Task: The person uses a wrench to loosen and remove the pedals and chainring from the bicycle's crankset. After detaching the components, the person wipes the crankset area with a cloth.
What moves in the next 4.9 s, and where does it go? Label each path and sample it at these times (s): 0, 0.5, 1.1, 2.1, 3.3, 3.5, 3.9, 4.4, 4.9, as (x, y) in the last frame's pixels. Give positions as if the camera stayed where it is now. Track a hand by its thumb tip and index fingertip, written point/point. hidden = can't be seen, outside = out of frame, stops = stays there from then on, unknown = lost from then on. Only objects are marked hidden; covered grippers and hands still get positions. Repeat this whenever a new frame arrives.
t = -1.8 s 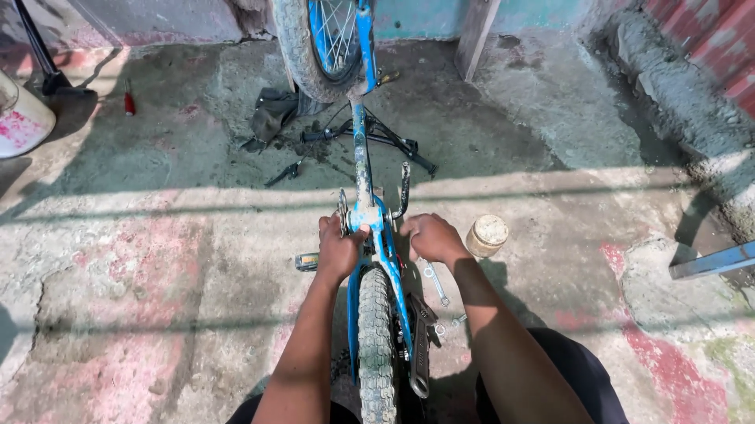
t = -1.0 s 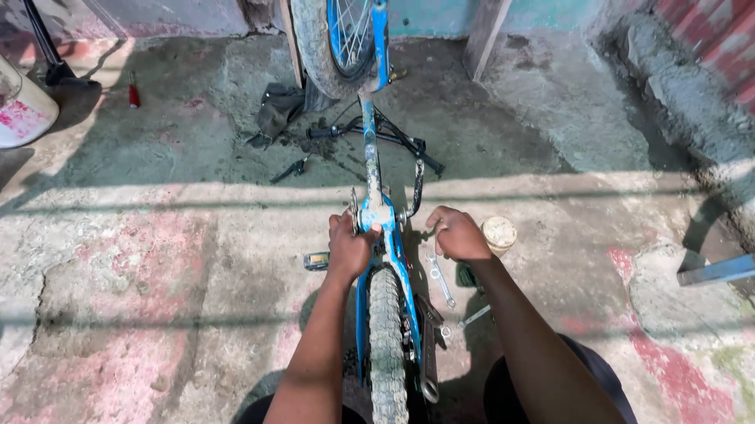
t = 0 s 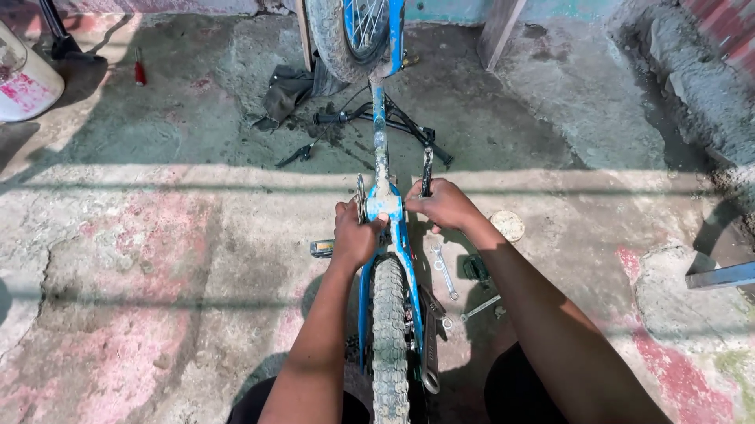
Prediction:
silver open-end wrench: (479, 309) (479, 309) (479, 309) hidden hidden hidden hidden hidden (450, 234)
round silver ring nut: (413, 203) (455, 127) hidden hidden hidden hidden (450, 282) stops
right hand: (410, 203)/(414, 196) (443, 125)/(451, 126) (432, 249)/(435, 245) (473, 283)/(478, 291) (476, 286)/(484, 291) (473, 292)/(479, 295) (460, 296)/(462, 297) (459, 303)/(462, 309) (480, 234)/(473, 233)

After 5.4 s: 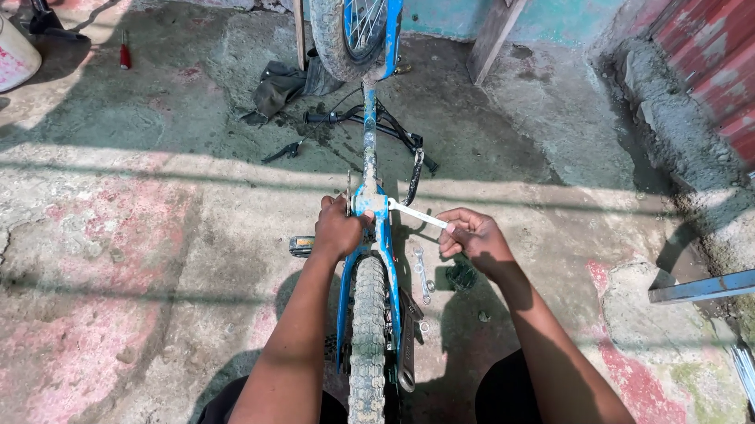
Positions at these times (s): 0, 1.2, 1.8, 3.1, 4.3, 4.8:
crankset with chainring and pedal: (349, 198) (348, 198) (345, 197) (329, 184) (326, 177) (304, 179)
silver open-end wrench: (420, 216) (399, 222) (408, 224) (413, 232) (404, 221) (408, 216)
left hand: (370, 220)/(353, 216) (368, 218)/(351, 211) (367, 216)/(349, 209) (338, 185)/(329, 175) (339, 197)/(340, 165) (315, 202)/(321, 169)
right hand: (450, 228)/(441, 219) (408, 240)/(404, 235) (420, 241)/(412, 237) (435, 238)/(428, 241) (425, 234)/(416, 230) (427, 231)/(418, 225)

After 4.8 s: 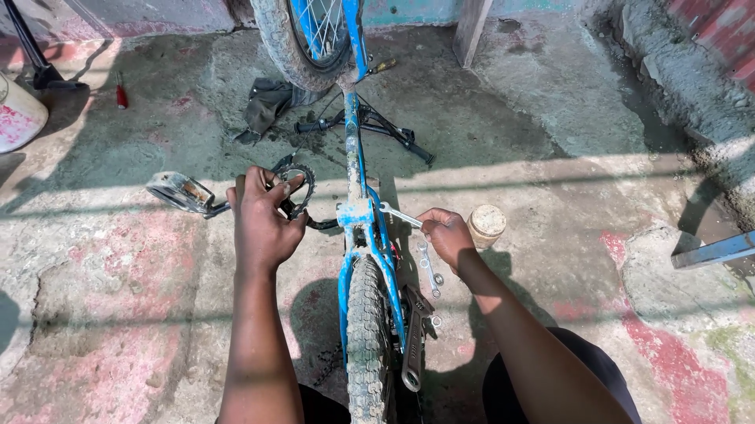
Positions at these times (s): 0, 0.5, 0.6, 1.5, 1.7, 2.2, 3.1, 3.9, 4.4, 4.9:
crankset with chainring and pedal: (289, 196) (262, 202) (254, 209) (249, 239) (239, 224) (274, 204) (407, 209) (402, 187) (427, 197) (467, 224)
silver open-end wrench: (405, 217) (401, 218) (398, 218) (399, 224) (413, 231) (433, 269) (462, 325) stops
metal ball bearing ring: hidden (281, 228) (277, 231) (277, 245) (273, 227) (307, 209) (425, 199) (510, 175) (567, 159) (507, 216)
left hand: (303, 217)/(304, 183) (273, 219)/(272, 187) (265, 224)/(264, 194) (242, 234)/(243, 220) (236, 218)/(232, 212) (267, 193)/(249, 180) (388, 162)/(397, 173) (442, 169)/(403, 146) (473, 209)/(439, 167) (470, 242)/(484, 207)
right hand: (425, 230)/(416, 225) (423, 230)/(413, 225) (419, 231)/(409, 226) (413, 235)/(410, 233) (430, 241)/(427, 243) (451, 276)/(457, 283) (420, 211)/(421, 186) (457, 184)/(453, 171) (568, 155)/(567, 141) (512, 214)/(512, 228)

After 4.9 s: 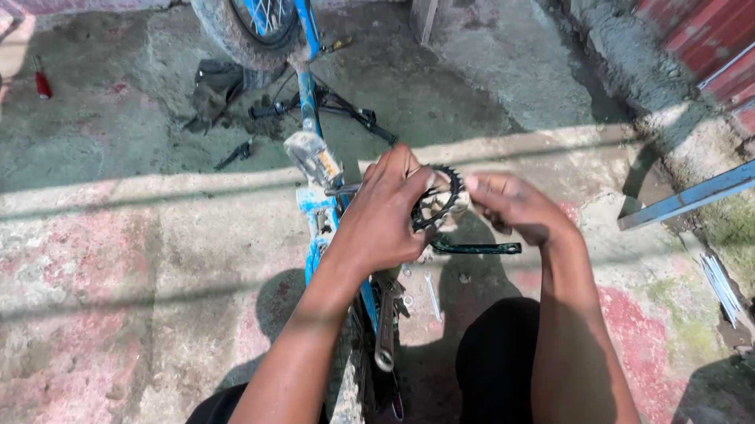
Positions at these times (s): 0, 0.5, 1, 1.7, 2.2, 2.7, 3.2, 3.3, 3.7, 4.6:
crankset with chainring and pedal: (432, 200) (417, 224) (397, 233) (389, 187) stops
metal ball bearing ring: (465, 192) hidden hidden (339, 214) (336, 221) hidden hidden hidden hidden hidden
dark grey cloth: hidden hidden hidden hidden hidden (412, 229) (396, 109) (379, 87) (411, 37) (454, 30)
left hand: (429, 223)/(440, 185) (440, 208)/(433, 175) (342, 219)/(314, 195) (356, 223)/(343, 207) (337, 230)/(340, 225) (396, 233)/(400, 235) (351, 105)/(372, 118) (337, 46)/(384, 70) (384, 46)/(407, 66) (422, 17)/(427, 28)
right hand: (470, 189)/(471, 204) (417, 240)/(420, 240) (399, 228)/(403, 235) (392, 354)/(394, 349) (418, 412)/(421, 411) (422, 178)/(425, 194) (404, 65)/(409, 89) (408, 11)/(397, 62) outside outside

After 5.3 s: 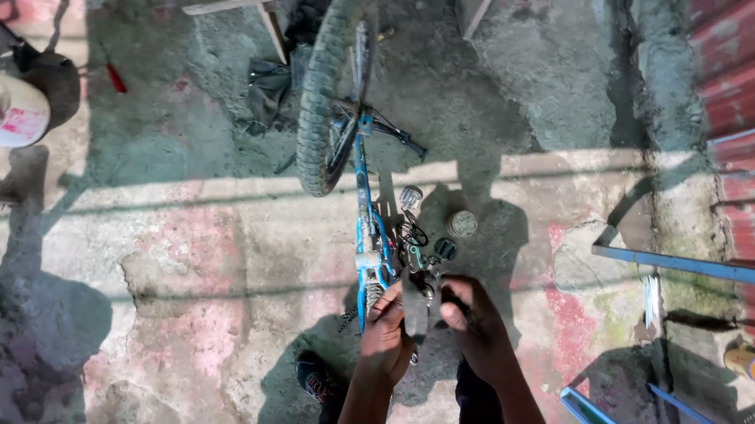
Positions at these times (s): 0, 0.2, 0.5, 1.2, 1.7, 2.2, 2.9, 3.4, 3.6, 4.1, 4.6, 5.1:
metal ball bearing ring: hidden hidden hidden hidden hidden (415, 282) hidden hidden hidden (384, 284) (402, 314) (354, 307)
dark grey cloth: (419, 302) (421, 299) (425, 312) (410, 310) (414, 310) (408, 265) (416, 274) (420, 272) (420, 274) (413, 278) (403, 302) (386, 294)
left hand: (408, 296)/(417, 276) (405, 307)/(407, 286) (407, 308)/(402, 287) (401, 306)/(406, 294) (403, 300)/(409, 287) (414, 294)/(417, 284) (408, 282)/(418, 276) (418, 289)/(418, 286) (415, 308)/(417, 297) (392, 293)/(394, 287) (392, 334)/(396, 317) (355, 309)/(352, 300)
right hand: (443, 310)/(453, 281) (444, 309)/(454, 301) (453, 302)/(442, 288) (423, 300)/(421, 302) (441, 281)/(428, 297) (436, 279)/(431, 291) (430, 284)/(419, 284) (429, 280)/(421, 275) (450, 284)/(433, 283) (431, 301)/(423, 299) (413, 298)/(408, 302) (395, 323)/(395, 292)

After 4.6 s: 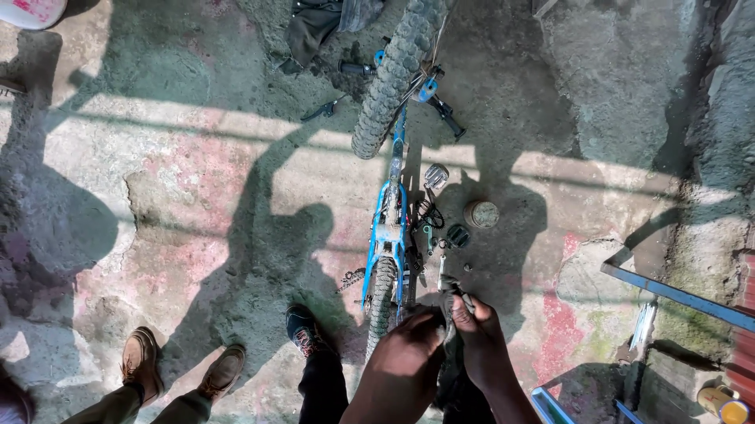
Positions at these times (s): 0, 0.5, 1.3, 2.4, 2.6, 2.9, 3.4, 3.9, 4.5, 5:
metal ball bearing ring: (448, 330) (417, 326) (489, 291) hidden hidden hidden hidden hidden hidden hidden
dark grey cloth: (452, 318) (446, 313) (508, 286) (435, 271) (429, 276) (443, 268) (459, 291) (499, 266) (423, 301) (432, 258)
left hand: (444, 356)/(452, 339) (418, 329)/(416, 318) (495, 296)/(482, 296) (429, 286)/(422, 269) (403, 294)/(403, 268) (434, 288)/(421, 278) (455, 309)/(446, 302) (428, 296)/(428, 280) (395, 315)/(393, 328) (397, 293)/(359, 274)
right hand: (456, 310)/(449, 313) (445, 342)/(447, 307) (500, 306)/(490, 289) (437, 276)/(427, 270) (427, 291)/(420, 264) (448, 267)/(441, 271) (473, 271)/(462, 287) (513, 288)/(499, 244) (483, 305)/(470, 286) (442, 257)/(446, 257)

